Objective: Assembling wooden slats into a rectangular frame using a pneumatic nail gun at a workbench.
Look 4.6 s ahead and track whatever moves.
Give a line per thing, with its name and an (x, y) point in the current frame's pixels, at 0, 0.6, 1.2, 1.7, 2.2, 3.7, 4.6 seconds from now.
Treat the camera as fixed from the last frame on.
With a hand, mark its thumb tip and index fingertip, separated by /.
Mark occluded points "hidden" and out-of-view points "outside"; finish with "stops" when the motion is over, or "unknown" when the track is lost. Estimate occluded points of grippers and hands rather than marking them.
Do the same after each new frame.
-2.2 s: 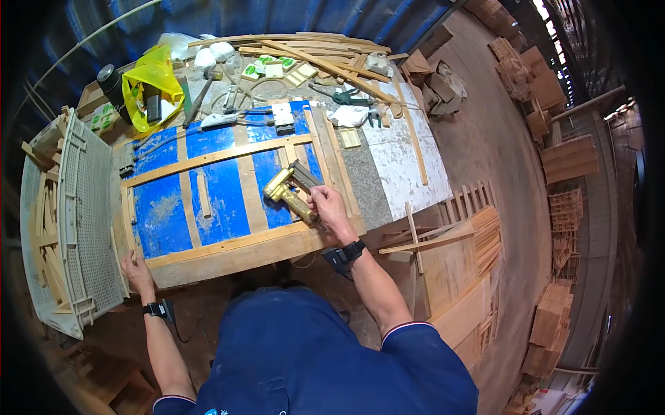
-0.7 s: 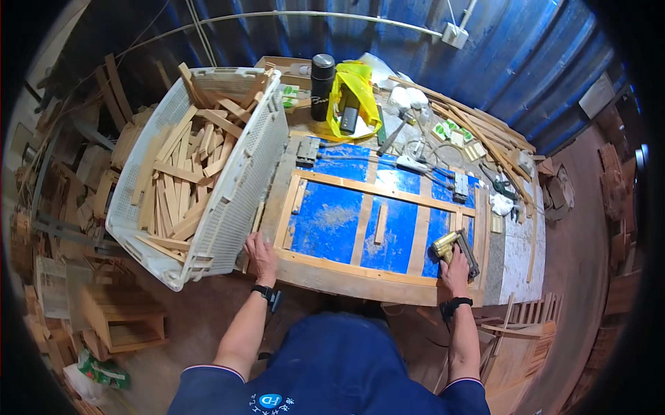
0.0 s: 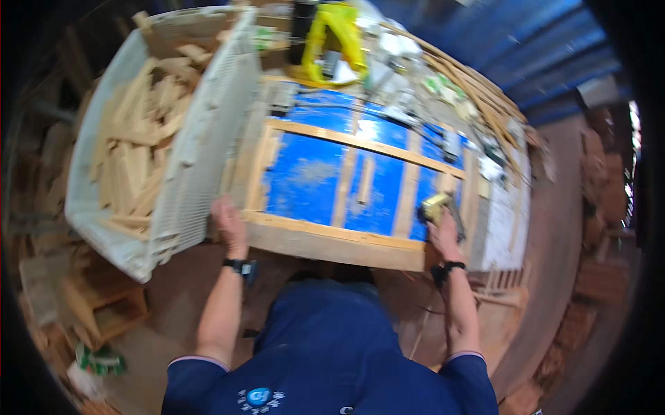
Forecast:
gold pneumatic nail gun: (441, 213) (474, 235) (473, 286) (470, 289) (473, 234) (468, 220) (463, 195)
left hand: (230, 205)/(227, 196) (220, 202)/(219, 193) (222, 188)/(215, 179) (220, 190)/(215, 182) (217, 199)/(213, 193) (211, 192)/(207, 192) (211, 200)/(207, 200)
right hand: (430, 224)/(444, 206) (473, 242)/(472, 238) (469, 285)/(466, 283) (466, 291)/(461, 289) (471, 239)/(467, 247) (465, 223)/(463, 235) (461, 196)/(463, 210)

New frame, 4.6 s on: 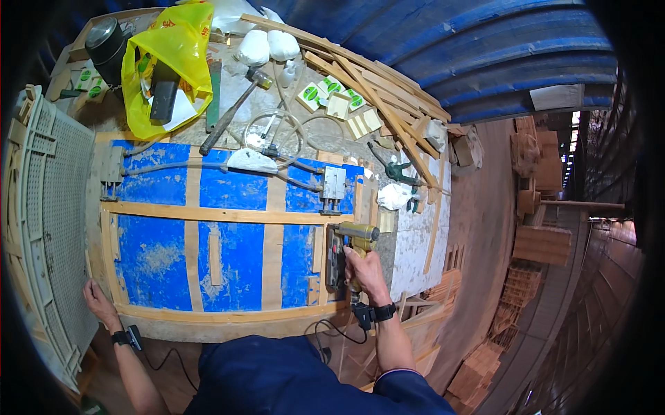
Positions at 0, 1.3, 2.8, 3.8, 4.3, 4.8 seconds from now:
gold pneumatic nail gun: (349, 247) (361, 309) (342, 324) (120, 220) (119, 217) (121, 211)
left hand: (92, 284)/(91, 280) (91, 277)/(88, 273) (98, 275)/(98, 274) (106, 276)/(103, 275) (114, 276)/(110, 272) (115, 277)/(113, 274)
right hand: (346, 249)/(351, 266) (355, 313)/(354, 318) (339, 326)/(338, 321) (121, 220)/(137, 234) (121, 217)/(135, 230) (124, 219)/(140, 229)

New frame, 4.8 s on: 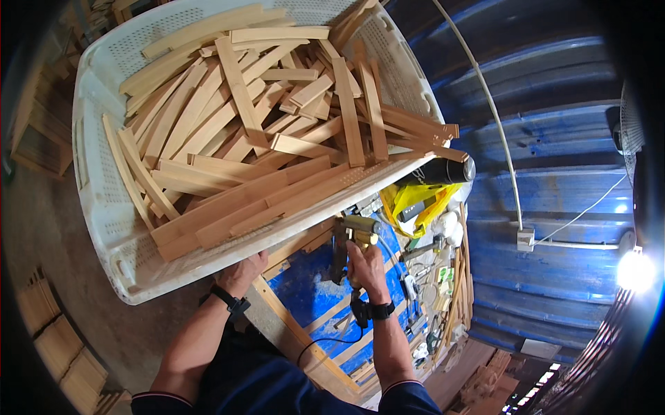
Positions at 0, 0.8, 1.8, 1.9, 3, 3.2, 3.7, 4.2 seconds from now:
gold pneumatic nail gun: (354, 240) (303, 285) (275, 295) (276, 296) (379, 380) (381, 385) (373, 384) (373, 384)
rectangular wooden slat frame: (335, 305) (335, 305) (335, 305) (335, 305) (335, 305) (335, 305) (336, 308) (347, 319)
left hand: (263, 244)/(257, 236) (254, 246)/(254, 235) (239, 258)/(238, 244) (240, 258)/(238, 243) (280, 237)/(290, 212) (278, 232)/(284, 207) (279, 205)/(278, 189) (287, 221)/(283, 206)
right hand: (350, 245)/(351, 262) (307, 301)/(313, 293) (281, 315)/(285, 298) (281, 316)/(285, 298) (371, 386)/(373, 383) (374, 391)/(374, 390) (367, 360)/(371, 360) (390, 365)/(381, 370)

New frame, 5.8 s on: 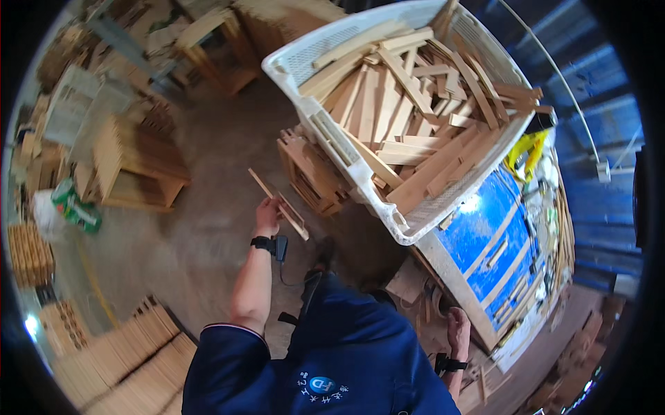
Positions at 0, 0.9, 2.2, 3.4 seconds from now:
left hand: (276, 195)/(279, 199) (310, 184)/(311, 183) (439, 399)/(435, 397) (489, 201)/(496, 194)
right hand: (451, 316)/(452, 310) (408, 368)/(411, 365) outside (471, 404)/(464, 401)

